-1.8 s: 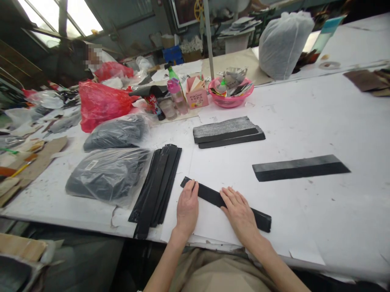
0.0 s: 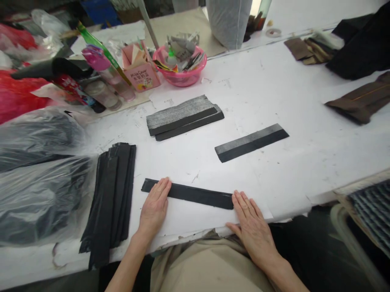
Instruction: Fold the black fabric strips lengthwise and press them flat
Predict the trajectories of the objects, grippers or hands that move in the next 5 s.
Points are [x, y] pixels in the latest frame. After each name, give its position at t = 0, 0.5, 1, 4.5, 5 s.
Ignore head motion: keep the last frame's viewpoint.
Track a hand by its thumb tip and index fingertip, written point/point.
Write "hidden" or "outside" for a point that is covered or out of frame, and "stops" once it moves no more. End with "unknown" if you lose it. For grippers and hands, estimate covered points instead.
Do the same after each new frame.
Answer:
folded black fabric strip: [190, 194] [194, 198] [183, 189] [105, 184] [105, 184]
left hand: [163, 198]/[172, 182] [164, 197]/[174, 182] [160, 218]/[161, 210] unknown
right hand: [229, 220]/[234, 197] [223, 201]/[222, 198] [206, 162]/[212, 161] [182, 109]/[183, 114] [179, 118]/[181, 119]

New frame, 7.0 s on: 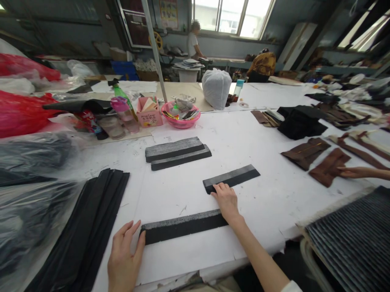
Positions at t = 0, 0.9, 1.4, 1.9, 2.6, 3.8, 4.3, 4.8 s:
narrow black fabric strip: [235, 181] [235, 179] [268, 168] [260, 185] [238, 224] [196, 226] [192, 226] [191, 227]
left hand: [144, 234]/[140, 221] [208, 200]/[214, 194] [205, 198]/[211, 190] [206, 197]/[211, 190] [226, 244]/[229, 246] [151, 234]/[145, 245] [147, 235]/[143, 243] [147, 236]/[143, 243]
right hand: [215, 192]/[214, 188] [218, 188]/[215, 189] [299, 164]/[292, 164] unknown

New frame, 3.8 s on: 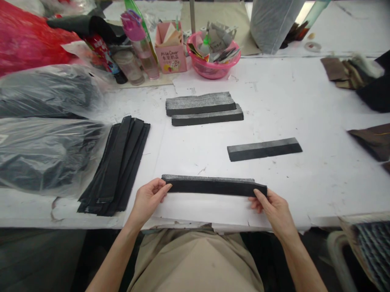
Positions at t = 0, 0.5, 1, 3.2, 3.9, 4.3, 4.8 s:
narrow black fabric strip: [214, 188] [210, 187] [209, 187] [212, 187] [212, 186] [206, 187] [205, 188]
right hand: [254, 190]/[253, 198] [251, 189]/[257, 201] stops

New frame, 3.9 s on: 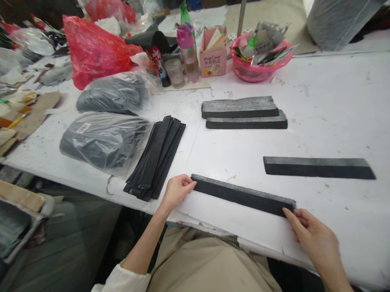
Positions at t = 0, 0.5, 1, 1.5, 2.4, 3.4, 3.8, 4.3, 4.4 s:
left hand: [195, 182]/[191, 187] [197, 183]/[190, 187] [196, 184]/[189, 187] [196, 184]/[189, 187] [197, 184]/[190, 188] [192, 184]/[191, 181] [199, 194]/[204, 186] [200, 189]/[204, 183] [200, 187]/[205, 182]
right hand: [283, 210]/[291, 221] [286, 209]/[291, 222] [287, 210]/[291, 222] [286, 210]/[292, 221] [287, 209]/[294, 216] [247, 204]/[245, 196] [218, 206]/[215, 189] [277, 222]/[276, 212] [277, 222]/[275, 214]

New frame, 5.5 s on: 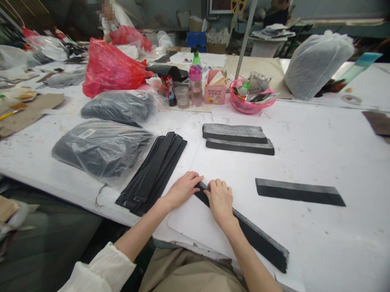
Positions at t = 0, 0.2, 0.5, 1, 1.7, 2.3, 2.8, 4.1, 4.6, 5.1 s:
wide black fabric strip with gray edge: [239, 217] [239, 218] [239, 217] [239, 218] [238, 217] [239, 217] [240, 218] [236, 217] [232, 216] [231, 218]
narrow black fabric strip: [238, 224] [239, 224] [239, 224] [238, 224] [239, 224] [240, 224] [240, 225] [235, 223] [230, 222] [229, 223]
left hand: [198, 189]/[204, 181] [198, 189]/[204, 183] [199, 188]/[202, 185] [200, 188]/[202, 186] [199, 188]/[202, 187] [197, 189]/[201, 185] [201, 192]/[204, 187] [200, 191]/[206, 186] [203, 194]/[209, 188] [203, 197]/[212, 191]
right hand: [207, 191]/[210, 188] [207, 190]/[209, 187] [207, 189]/[208, 189] [207, 189]/[205, 187] [206, 190]/[204, 190] [206, 191]/[204, 190] [206, 191]/[206, 191] [207, 191]/[208, 190] [211, 193]/[211, 194] [215, 198]/[214, 197]

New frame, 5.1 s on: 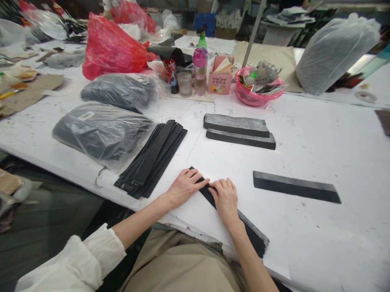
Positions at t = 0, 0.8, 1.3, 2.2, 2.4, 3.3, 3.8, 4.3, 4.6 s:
wide black fabric strip with gray edge: [225, 207] [220, 202] [219, 203] [216, 199] [216, 199] [216, 200] [216, 201] [214, 198] [214, 199]
narrow black fabric strip: [222, 211] [218, 206] [217, 206] [215, 202] [214, 202] [215, 203] [215, 204] [213, 202] [213, 202]
left hand: [200, 185]/[209, 180] [202, 186]/[210, 181] [203, 191]/[213, 185] [207, 189]/[213, 185] [207, 191]/[216, 186] [212, 195]/[219, 192] [212, 197]/[220, 193] [210, 193]/[218, 190] [213, 196]/[221, 192]
right hand: [211, 187]/[211, 186] [212, 187]/[211, 187] [216, 192]/[215, 192] [216, 190]/[215, 191] [217, 193]/[217, 192] [221, 197]/[220, 198] stops

